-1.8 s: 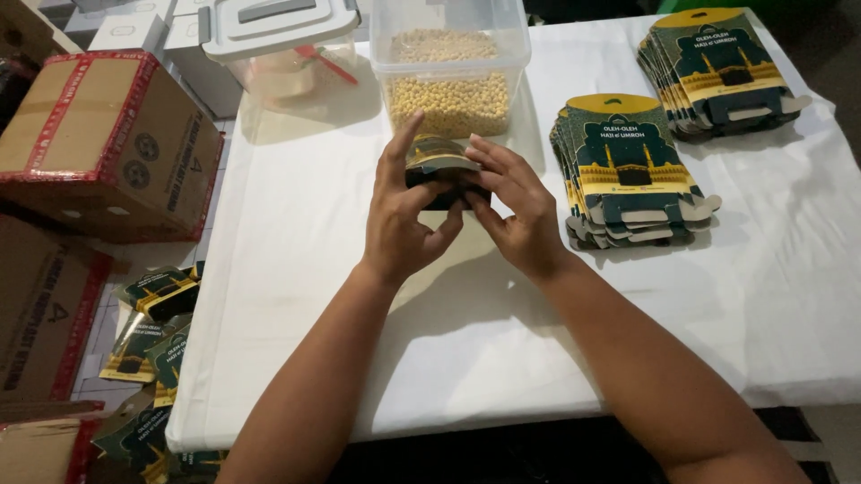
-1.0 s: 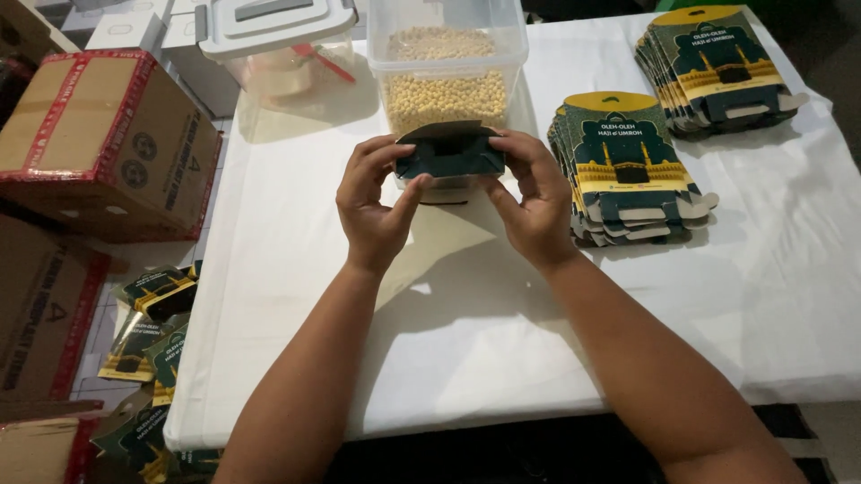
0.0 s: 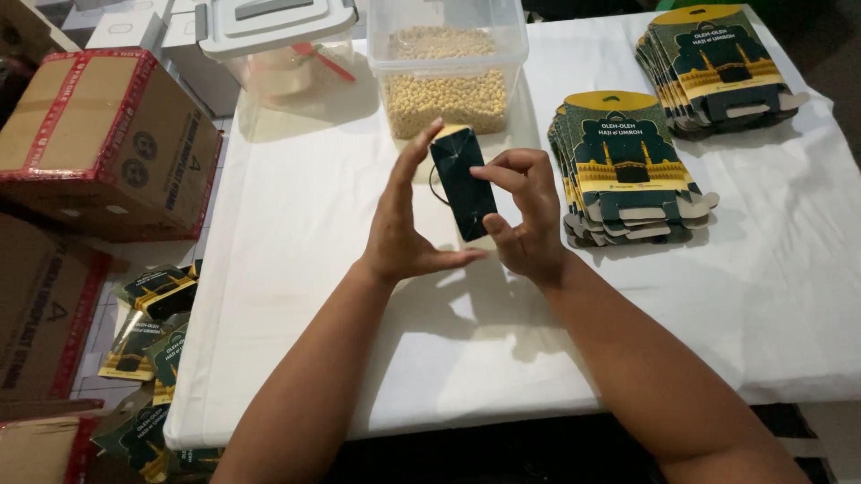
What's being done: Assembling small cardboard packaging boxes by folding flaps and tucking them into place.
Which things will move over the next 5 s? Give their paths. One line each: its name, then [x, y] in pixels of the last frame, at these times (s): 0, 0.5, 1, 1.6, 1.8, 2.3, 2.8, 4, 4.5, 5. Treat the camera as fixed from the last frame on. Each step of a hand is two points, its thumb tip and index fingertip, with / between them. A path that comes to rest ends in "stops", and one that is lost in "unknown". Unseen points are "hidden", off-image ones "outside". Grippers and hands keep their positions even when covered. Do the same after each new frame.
green and yellow cardboard gift box: [461, 181] [426, 161] [471, 179] [466, 166] [466, 155] [461, 185] [461, 185] [455, 179] [435, 165] [454, 189]
left hand: [495, 255]/[424, 131] [458, 199]/[415, 151] [475, 224]/[458, 184] [482, 215]/[456, 152] [480, 214]/[439, 139] [463, 220]/[432, 159] [467, 213]/[441, 173] [479, 222]/[412, 114] [461, 201]/[385, 119] [458, 214]/[464, 148]
right hand: [488, 219]/[472, 170] [478, 239]/[456, 181] [463, 206]/[500, 134] [452, 222]/[496, 132] [477, 188]/[510, 132] [468, 212]/[493, 138] [468, 212]/[485, 165] [501, 177]/[491, 137] [492, 163]/[497, 161] [486, 190]/[471, 181]

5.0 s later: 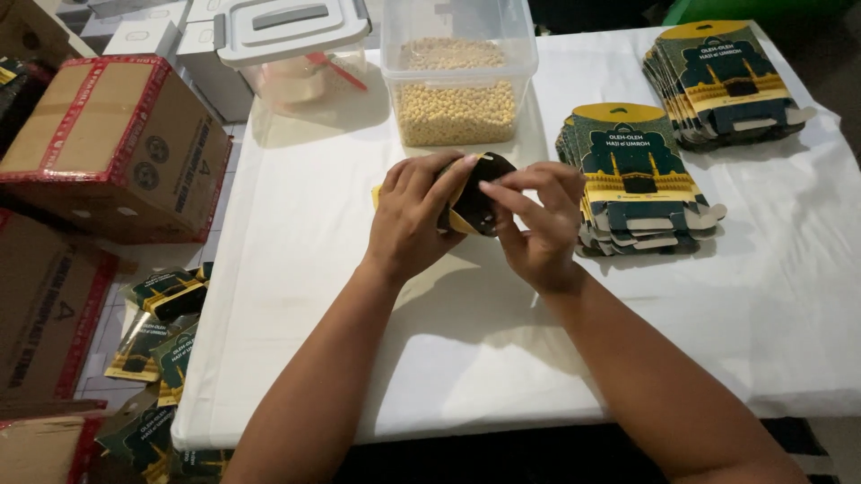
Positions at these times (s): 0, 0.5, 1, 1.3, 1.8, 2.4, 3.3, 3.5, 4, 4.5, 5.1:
green and yellow cardboard gift box: [464, 195] [454, 187] [456, 193] [454, 188] [454, 189] [451, 196] [450, 171] [443, 161] [433, 161] [188, 238] [130, 384]
left hand: [466, 221]/[475, 156] [425, 191]/[394, 125] [420, 195]/[419, 136] [413, 182]/[425, 141] [427, 183]/[416, 138] [458, 195]/[425, 204] [430, 184]/[383, 122] [426, 175]/[385, 120] [446, 205]/[381, 130] [199, 261]/[152, 238] [147, 370]/[121, 356]
right hand: [496, 197]/[481, 188] [498, 186]/[497, 163] [466, 210]/[472, 194] [473, 201]/[487, 172] [474, 200]/[524, 145] [433, 233]/[441, 171] [482, 192]/[503, 123] [476, 199]/[488, 139] [456, 212]/[479, 152] [455, 235]/[450, 213] [458, 245]/[451, 213]

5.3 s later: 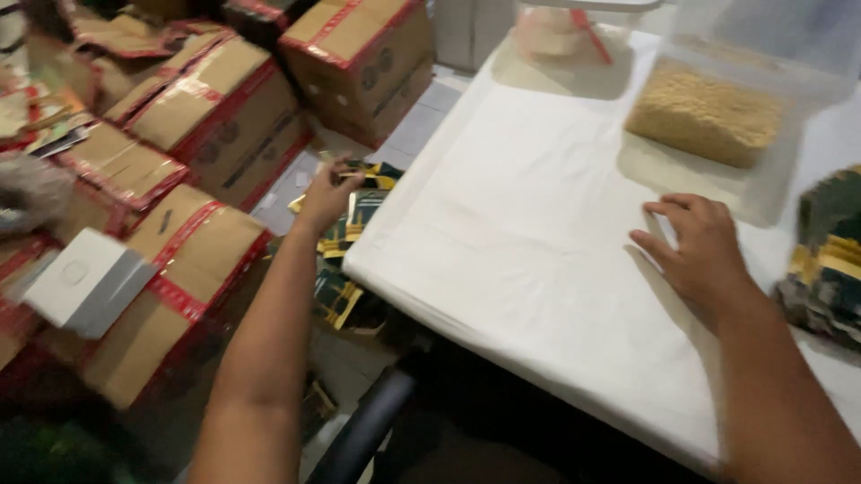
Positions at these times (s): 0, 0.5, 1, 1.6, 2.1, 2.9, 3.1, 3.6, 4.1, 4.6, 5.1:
green and yellow cardboard gift box: [845, 249] outside outside [663, 175] [693, 158] [696, 162] [688, 168] [687, 166] [688, 147] [708, 156] [706, 158]
left hand: [361, 173]/[351, 156] [692, 229]/[716, 200] [701, 248]/[717, 228] [624, 150]/[648, 156] [662, 175]/[669, 141] [694, 214]/[687, 115] [683, 184]/[698, 151] [669, 157]/[687, 150] [694, 180]/[721, 151] [704, 199]/[715, 143] [702, 201]/[697, 182]
right hand: [637, 237]/[646, 206] [790, 195]/[823, 186] outside [744, 149]/[772, 146] [733, 187]/[754, 150] [750, 184]/[772, 160] [745, 191]/[743, 162] [751, 183]/[747, 159] [679, 203]/[748, 170] [697, 193]/[719, 187] [692, 198]/[724, 193]

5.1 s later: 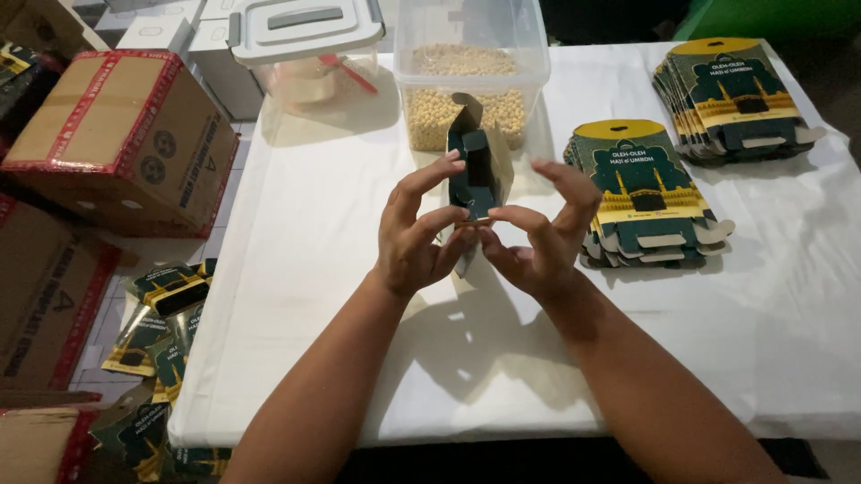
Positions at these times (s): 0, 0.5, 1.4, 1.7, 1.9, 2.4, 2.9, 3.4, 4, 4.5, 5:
green and yellow cardboard gift box: [476, 175] [455, 183] [488, 183] [476, 186] [472, 183] [472, 181] [465, 170] [481, 188] [489, 193] [487, 191] [460, 191]
left hand: [478, 233]/[468, 216] [425, 205]/[373, 129] [468, 264]/[486, 228] [480, 236]/[483, 222] [474, 230]/[471, 222] [476, 231]/[461, 220] [457, 200]/[422, 162] [465, 207]/[454, 180] [476, 211]/[463, 188] [473, 208]/[460, 196] [456, 197]/[457, 187]
right hand: [474, 227]/[496, 212] [469, 228]/[506, 200] [477, 241]/[486, 219] [476, 240]/[513, 221] [481, 232]/[482, 221] [482, 230]/[485, 214] [479, 258]/[479, 214] [497, 198]/[500, 183] [483, 191]/[493, 199] [484, 194]/[495, 210] [489, 201]/[479, 168]

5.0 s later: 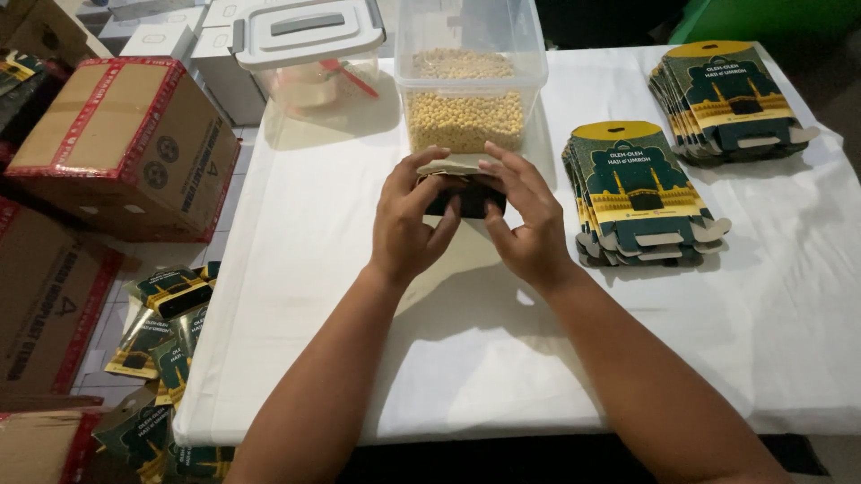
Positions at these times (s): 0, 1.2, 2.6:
green and yellow cardboard gift box: [460, 191] [456, 186] [485, 196]
left hand: [457, 196]/[457, 187] [463, 190]/[458, 185] [493, 239]/[481, 204]
right hand: [489, 200]/[479, 168] [477, 202]/[484, 173] [509, 229]/[502, 167]

